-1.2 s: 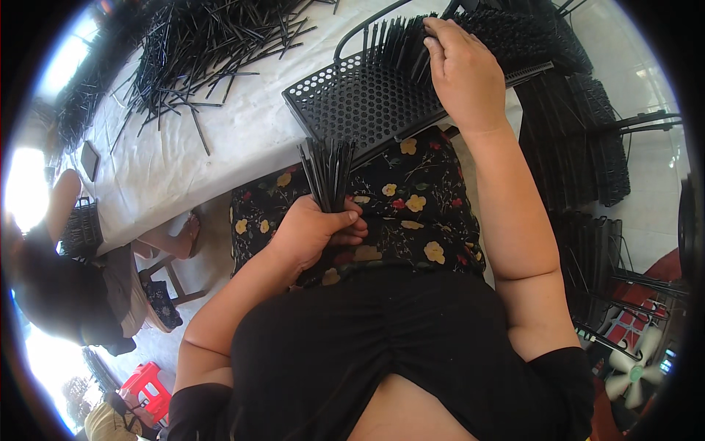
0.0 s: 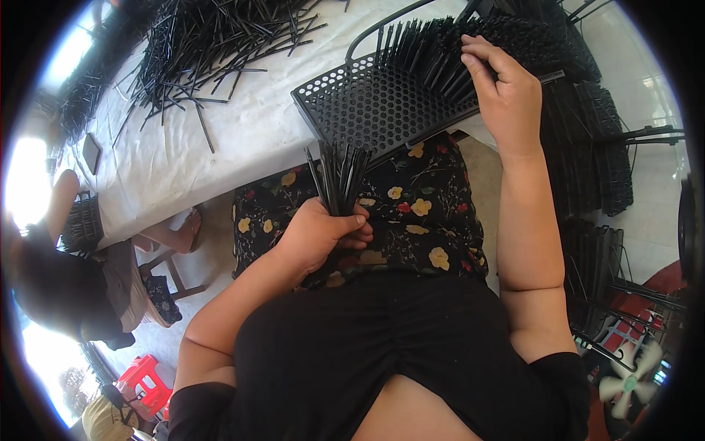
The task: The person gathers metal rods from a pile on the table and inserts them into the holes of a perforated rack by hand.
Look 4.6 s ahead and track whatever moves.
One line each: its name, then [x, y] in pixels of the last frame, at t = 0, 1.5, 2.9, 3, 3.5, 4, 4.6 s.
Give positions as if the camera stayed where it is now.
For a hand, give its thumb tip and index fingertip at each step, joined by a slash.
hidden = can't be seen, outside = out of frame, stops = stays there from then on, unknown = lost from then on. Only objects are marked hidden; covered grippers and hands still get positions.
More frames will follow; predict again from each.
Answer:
small bunch of black metal rods: hidden [383, 183] [450, 68] [445, 64] [436, 67] [427, 61] [423, 62]
left hand: [361, 217]/[363, 213] [372, 205]/[384, 194] [351, 203]/[364, 202] stops
right hand: [465, 54]/[468, 43] [380, 172]/[370, 171] [476, 66]/[474, 52] [471, 63]/[474, 48] [457, 58]/[458, 44] [449, 44]/[448, 28] [440, 49]/[437, 34]

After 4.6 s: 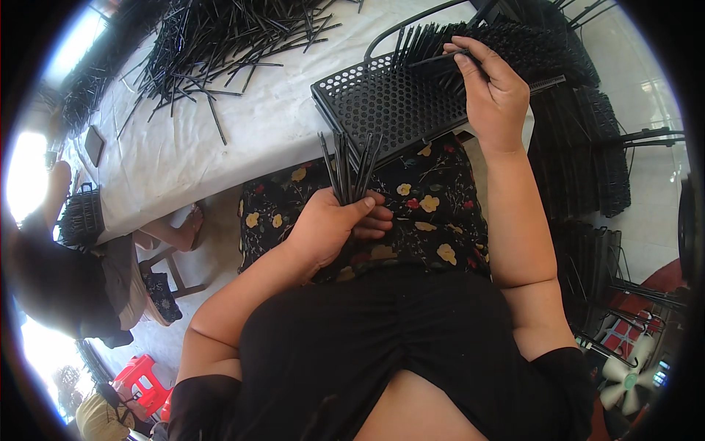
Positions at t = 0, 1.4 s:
right hand: [459, 53]/[457, 38] [431, 70]/[434, 34]

